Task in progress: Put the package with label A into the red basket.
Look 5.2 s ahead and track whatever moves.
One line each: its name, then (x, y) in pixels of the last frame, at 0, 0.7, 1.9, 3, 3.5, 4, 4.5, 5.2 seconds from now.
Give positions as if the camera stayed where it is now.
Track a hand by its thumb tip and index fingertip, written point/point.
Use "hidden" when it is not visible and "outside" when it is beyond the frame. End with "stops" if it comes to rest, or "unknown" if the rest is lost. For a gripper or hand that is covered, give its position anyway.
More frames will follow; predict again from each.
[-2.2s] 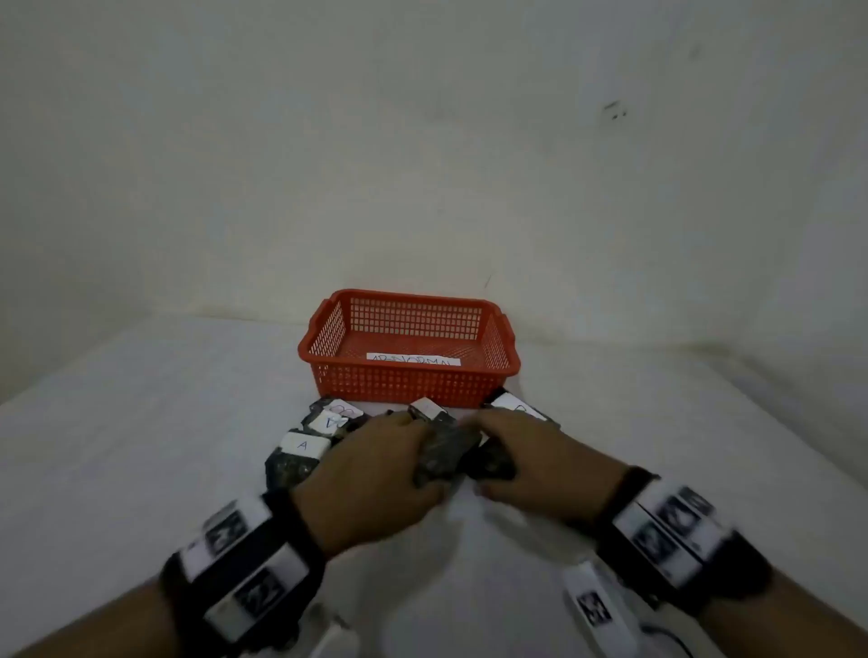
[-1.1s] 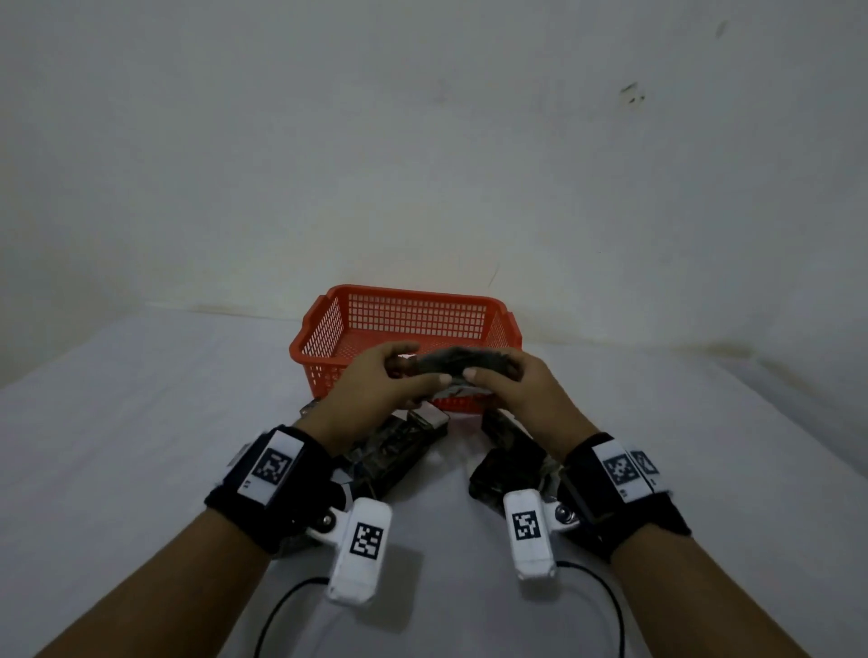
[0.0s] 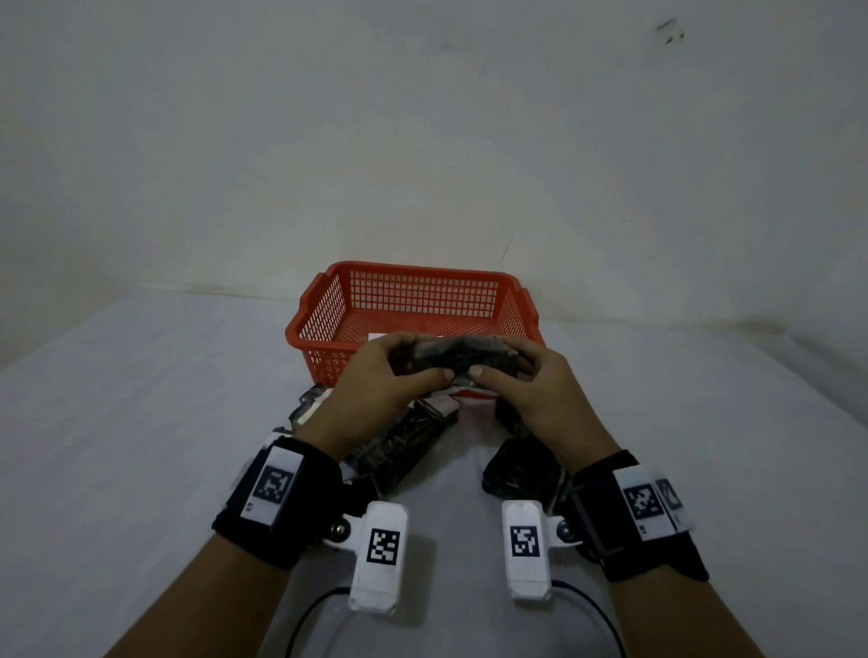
small dark package with bold black A label: (464, 360) (455, 381) (465, 382) (461, 385) (453, 381) (461, 373) (462, 381) (455, 381)
left hand: (446, 374)/(442, 342) (437, 372)/(440, 354) (446, 377)/(451, 365) (445, 377)/(443, 354) (429, 377)/(432, 357) (436, 396)/(429, 358) (446, 383)/(441, 356) (446, 401)/(437, 346)
right hand: (474, 369)/(483, 338) (472, 374)/(480, 348) (481, 377)/(480, 361) (477, 383)/(480, 359) (472, 387)/(478, 358) (487, 362)/(462, 354) (472, 382)/(459, 359) (461, 396)/(454, 359)

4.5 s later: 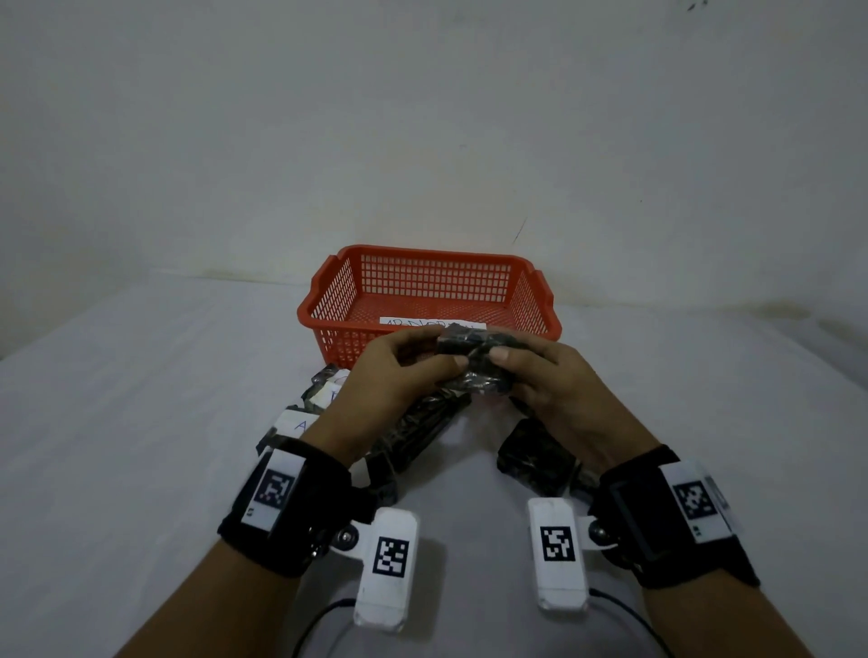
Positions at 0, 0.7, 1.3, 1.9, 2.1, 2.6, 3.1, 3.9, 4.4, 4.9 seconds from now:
small dark package with bold black A label: (479, 355) (471, 355) (463, 368) (479, 361) (481, 354) (464, 329) (460, 332) (423, 248) (399, 254) (395, 285)
left hand: (462, 357)/(457, 331) (463, 375)/(453, 321) (450, 361)/(445, 314) (466, 358)/(468, 335) (474, 365)/(459, 322) (478, 378)/(432, 298) (428, 318)/(420, 322) (403, 247)/(399, 253) (383, 252)/(384, 261) (376, 285)/(371, 285)
right hand: (490, 355)/(475, 335) (479, 369)/(470, 334) (476, 367)/(488, 322) (488, 359)/(478, 337) (495, 363)/(493, 321) (495, 337)/(470, 339) (490, 337)/(472, 336) (443, 242)/(448, 248) (412, 247)/(419, 256) (407, 279)/(418, 286)

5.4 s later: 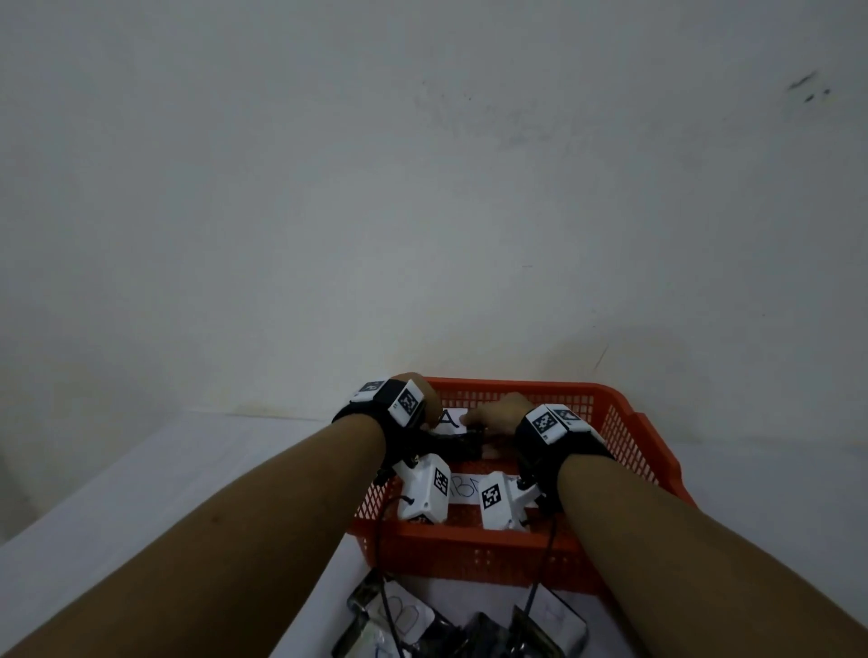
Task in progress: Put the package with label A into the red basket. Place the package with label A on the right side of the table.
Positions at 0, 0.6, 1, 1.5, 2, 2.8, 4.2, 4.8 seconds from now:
long dark package with blue A label: outside outside outside outside outside (544, 598) (579, 597) (573, 612)
left hand: (423, 413)/(422, 418) (451, 367)/(423, 356) (435, 523)/(418, 475) outside outside (530, 650)/(528, 579) (530, 601)/(531, 546) (511, 619)/(526, 565)
right hand: (460, 421)/(475, 431) (478, 370)/(496, 323) (459, 568)/(469, 452) outside outside (577, 576)/(564, 550) (616, 608)/(604, 558) (619, 629)/(611, 566)

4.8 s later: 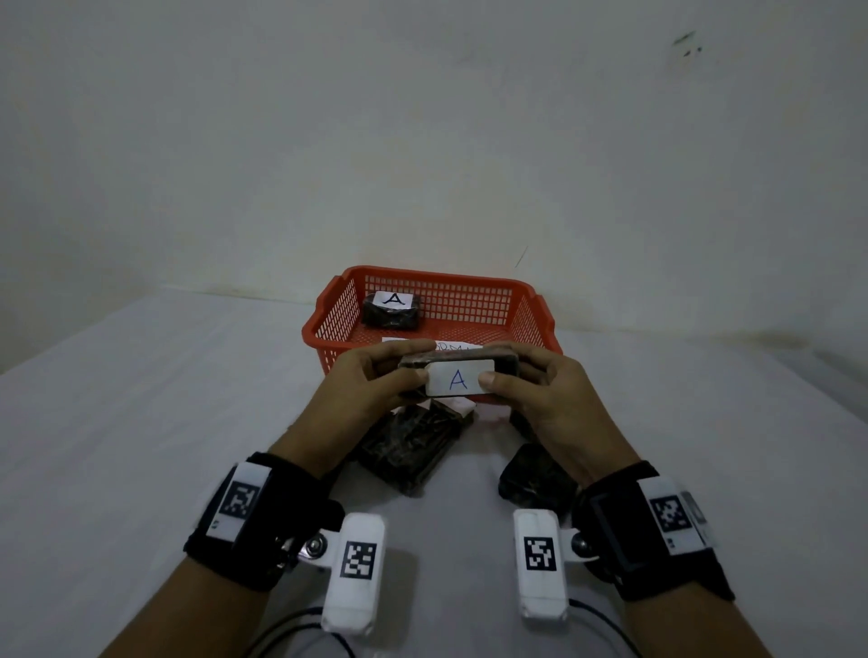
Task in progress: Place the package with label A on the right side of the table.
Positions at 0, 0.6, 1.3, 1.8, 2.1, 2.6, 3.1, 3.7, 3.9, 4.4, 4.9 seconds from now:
long dark package with blue A label: (460, 373) (462, 381) (465, 376) (468, 383) (475, 369) (463, 365) (467, 360) (472, 371) (478, 367) (471, 367) (463, 375)
left hand: (421, 371)/(435, 347) (430, 373)/(438, 350) (435, 394)/(441, 346) (435, 372)/(444, 355) (435, 382)/(442, 357) (437, 387)/(434, 346) (447, 376)/(439, 339) (442, 388)/(450, 350) (460, 377)/(449, 340) (466, 378)/(461, 347) (469, 407)/(438, 330)
right hand: (485, 379)/(487, 352) (485, 375)/(482, 360) (494, 363)/(483, 359) (481, 380)/(485, 358) (484, 380)/(494, 342) (506, 346)/(487, 343) (512, 354)/(498, 340) (494, 368)/(461, 358) (487, 368)/(461, 355) (486, 360)/(460, 352) (478, 358)/(459, 349)

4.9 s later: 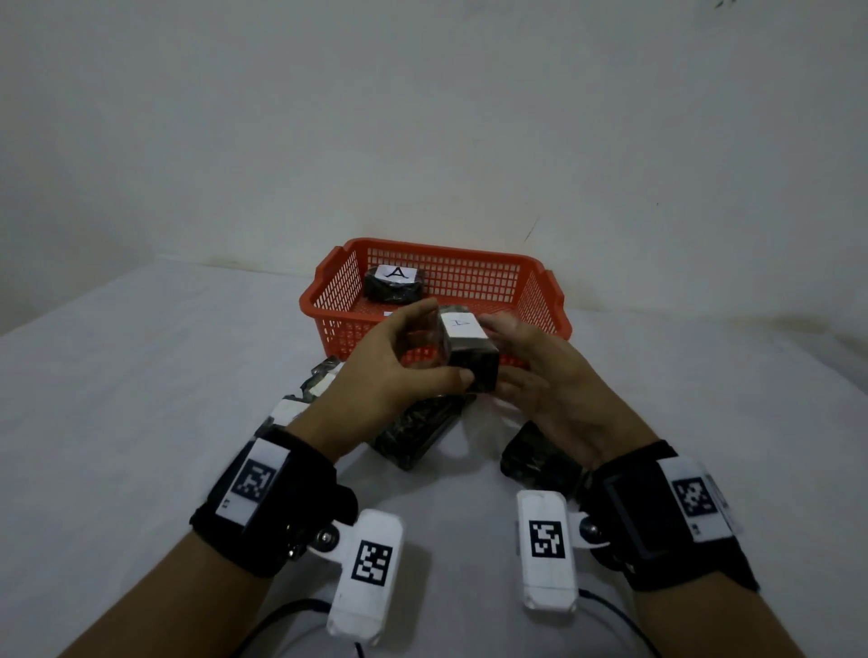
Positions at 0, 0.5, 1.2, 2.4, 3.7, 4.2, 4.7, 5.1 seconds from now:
long dark package with blue A label: (467, 347) (456, 357) (475, 356) (485, 322) (797, 390) (789, 395) (780, 397) (780, 397)
left hand: (472, 379)/(442, 300) (447, 341)/(442, 291) (475, 352)/(481, 336) (422, 284)/(450, 294) unknown
right hand: (483, 327)/(464, 320) (465, 349)/(463, 317) (482, 336)/(457, 346) (516, 325)/(505, 323) (827, 393)/(833, 406) (821, 396)/(845, 413) (779, 327)/(791, 312) (545, 355)/(560, 304)

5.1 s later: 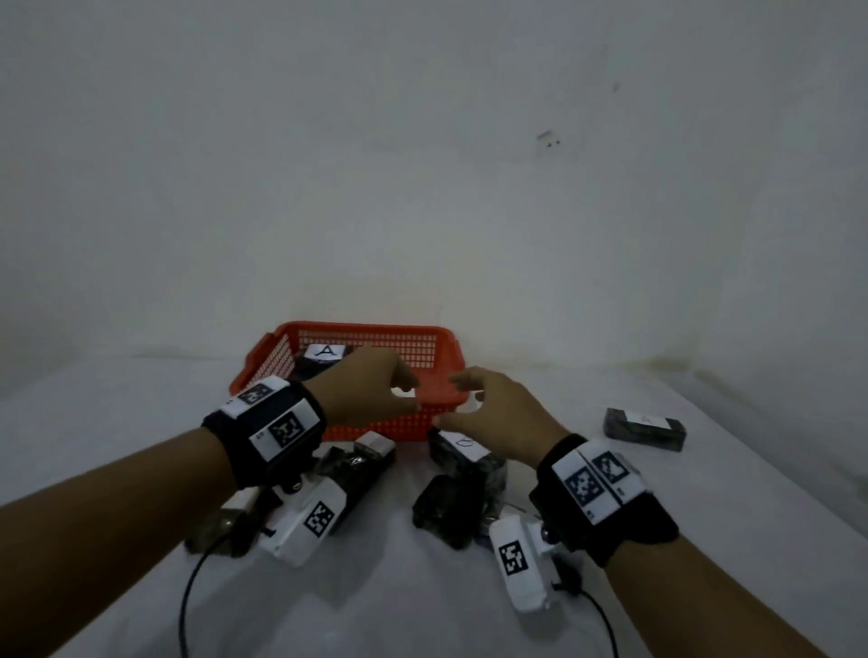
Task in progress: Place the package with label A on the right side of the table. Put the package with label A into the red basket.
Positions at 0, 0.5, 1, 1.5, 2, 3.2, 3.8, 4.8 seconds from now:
wide flat black plastic-wrapped package: (350, 475) (353, 470) (363, 457) (353, 410) (337, 392) (354, 416) (347, 418) (349, 405)
left hand: (420, 401)/(418, 384) (343, 519)/(334, 490) (348, 492)/(343, 461) (321, 401)/(333, 390) (299, 387)/(315, 394) (312, 412)/(320, 397) (311, 412)/(319, 402) (316, 425)/(314, 390)
right hand: (431, 418)/(446, 374) (353, 493)/(337, 462) (341, 495)/(338, 453) (335, 422)/(338, 409) (326, 383)/(328, 395) (344, 412)/(349, 395) (338, 428)/(345, 407) (343, 398)/(336, 400)

